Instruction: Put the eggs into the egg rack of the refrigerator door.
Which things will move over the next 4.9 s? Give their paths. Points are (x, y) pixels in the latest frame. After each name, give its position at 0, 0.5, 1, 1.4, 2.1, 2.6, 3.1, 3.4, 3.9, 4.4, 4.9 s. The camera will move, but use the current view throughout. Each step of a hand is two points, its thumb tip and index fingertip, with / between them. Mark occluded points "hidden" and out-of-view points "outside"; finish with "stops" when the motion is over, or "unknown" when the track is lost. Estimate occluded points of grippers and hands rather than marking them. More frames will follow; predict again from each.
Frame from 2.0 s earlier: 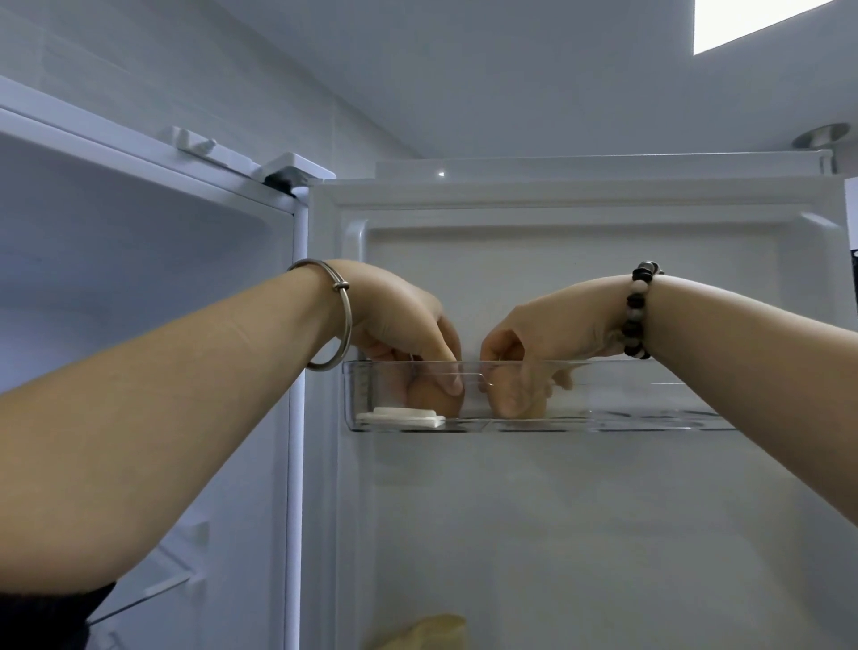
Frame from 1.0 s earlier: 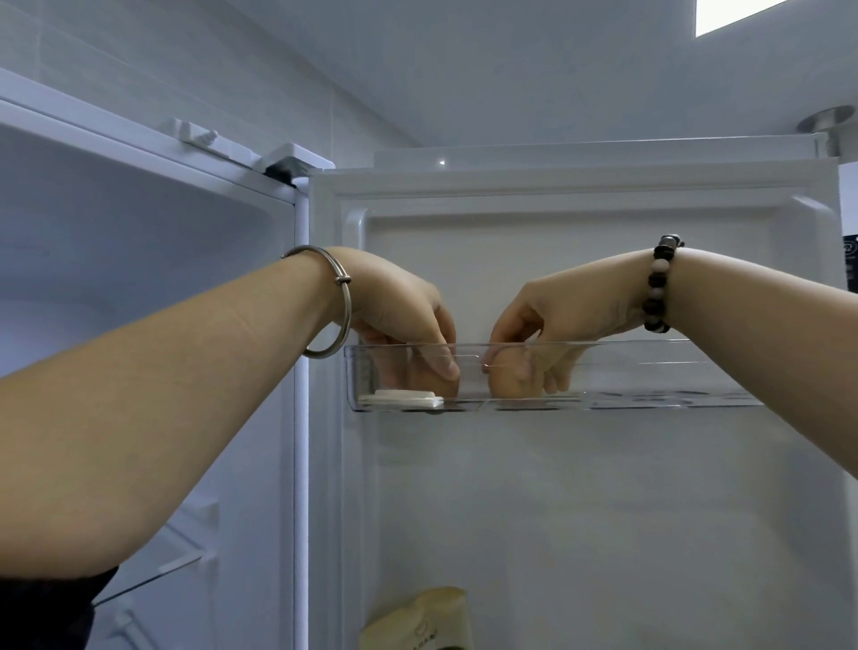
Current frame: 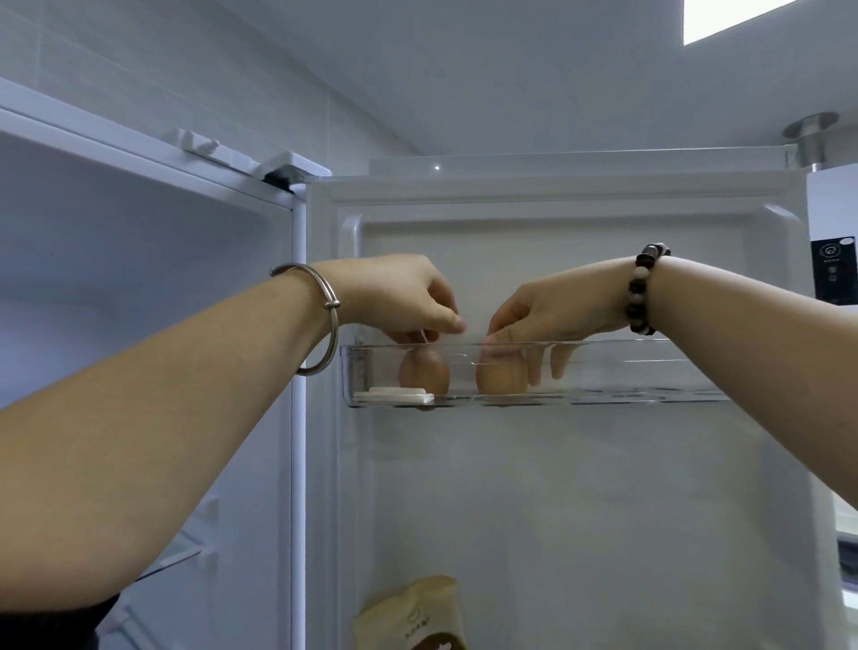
left hand: (468, 320)/(460, 326) (555, 283)/(539, 216) outside unknown
right hand: (479, 346)/(492, 368) (572, 250)/(575, 229) outside unknown

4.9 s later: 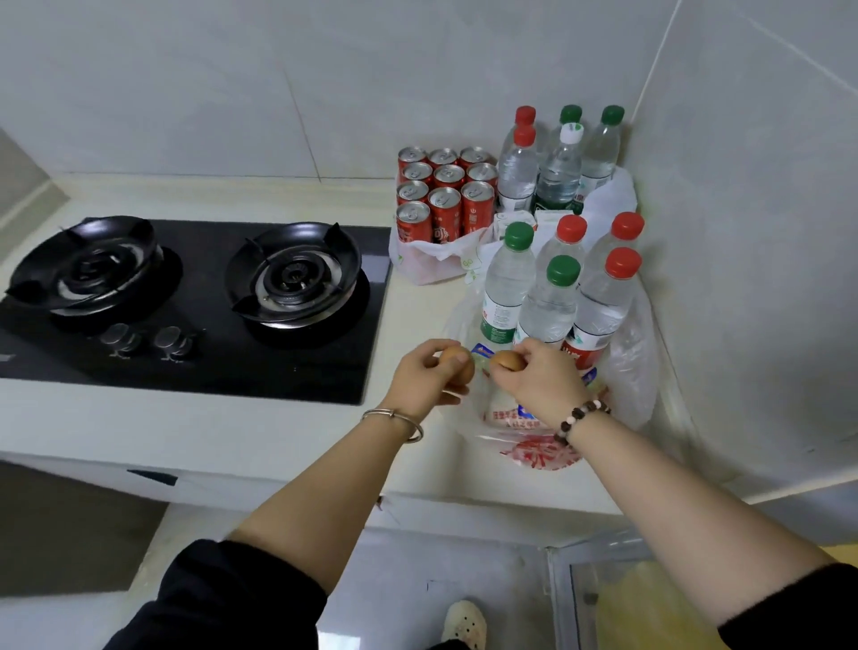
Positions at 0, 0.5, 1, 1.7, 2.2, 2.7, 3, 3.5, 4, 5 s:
brown egg: (456, 366) (211, 432) hidden hidden hidden hidden hidden hidden hidden hidden
brown egg: (507, 365) (285, 391) hidden hidden hidden hidden hidden hidden hidden hidden
left hand: (463, 355)/(464, 350) (202, 413)/(219, 394) unknown
right hand: (496, 365)/(510, 370) (267, 369)/(271, 377) unknown

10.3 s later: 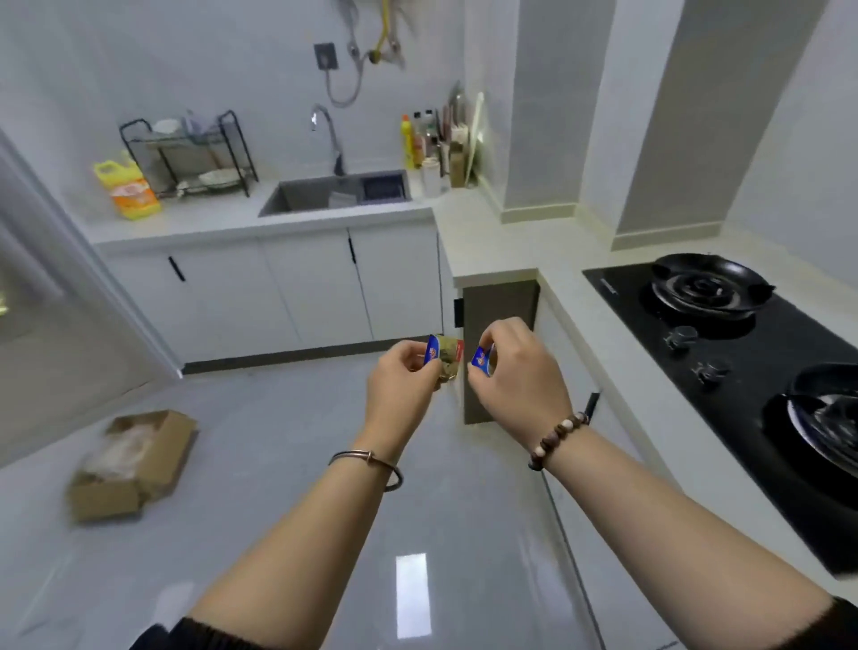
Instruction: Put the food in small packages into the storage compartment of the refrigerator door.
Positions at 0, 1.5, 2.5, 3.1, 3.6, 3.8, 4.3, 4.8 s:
small blue and gold butter packet: (444, 355) outside outside outside outside hidden hidden hidden
small blue and gold butter packet: (481, 359) outside hidden hidden hidden hidden hidden hidden
left hand: (437, 361)/(441, 350) outside outside outside (43, 227)/(18, 141) (204, 221)/(194, 140) (606, 306)/(632, 229) outside
right hand: (476, 361)/(485, 351) outside outside outside (87, 213)/(117, 150) (242, 213)/(281, 159) (670, 302)/(730, 268) outside

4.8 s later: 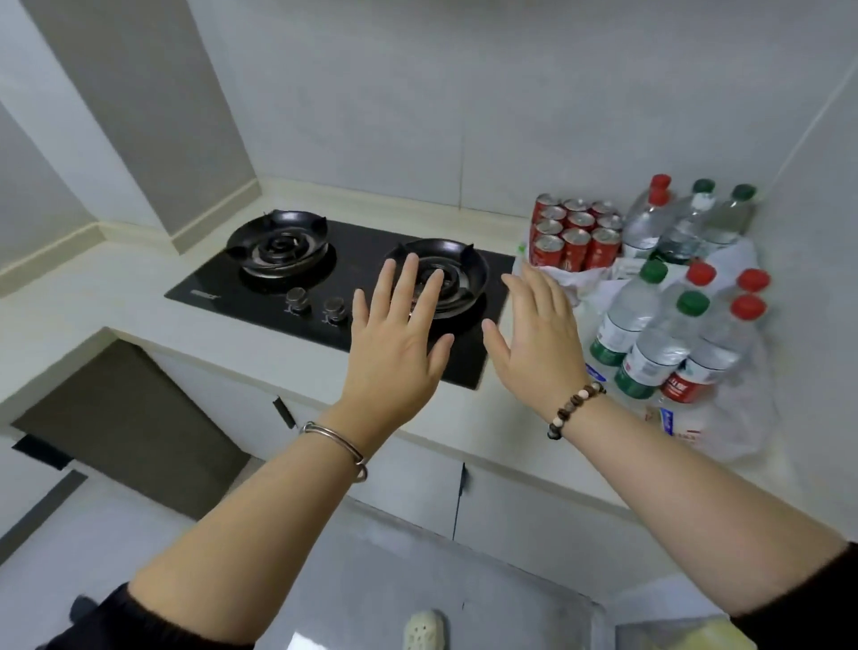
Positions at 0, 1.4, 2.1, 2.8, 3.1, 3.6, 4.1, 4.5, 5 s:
small blue and gold butter packet: (594, 375) (593, 380) (596, 349) (453, 326) (275, 408) hidden hidden hidden hidden
small white butter tub with foil lid: (677, 425) (661, 398) (656, 378) (516, 306) (325, 380) hidden hidden hidden hidden
left hand: (447, 332)/(434, 273) (604, 384)/(583, 369) (613, 357)/(599, 349) (469, 334)/(461, 325) (295, 420)/(281, 394) unknown
right hand: (486, 316)/(507, 276) (645, 433)/(655, 413) (641, 394)/(645, 393) (496, 310)/(496, 314) (320, 371)/(323, 376) unknown

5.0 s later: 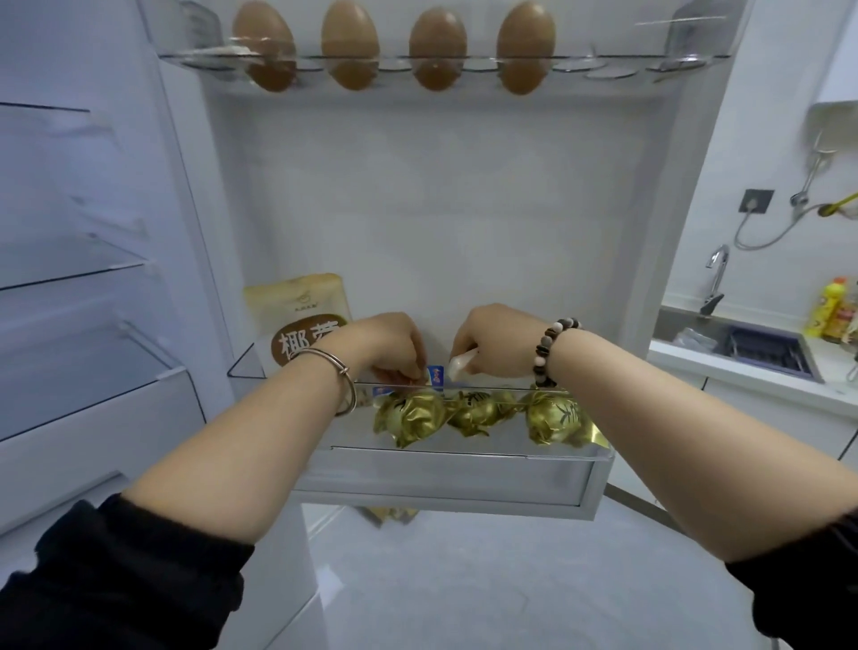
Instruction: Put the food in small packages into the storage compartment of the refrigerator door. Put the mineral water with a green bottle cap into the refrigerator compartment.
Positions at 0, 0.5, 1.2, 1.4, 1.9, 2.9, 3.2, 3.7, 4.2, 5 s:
small white butter tub with foil lid: (461, 363) (485, 385) hidden hidden hidden hidden hidden hidden hidden hidden
left hand: (417, 375)/(424, 369) (444, 342)/(442, 347) outside outside unknown
right hand: (459, 361)/(464, 364) (478, 338)/(478, 341) outside outside unknown

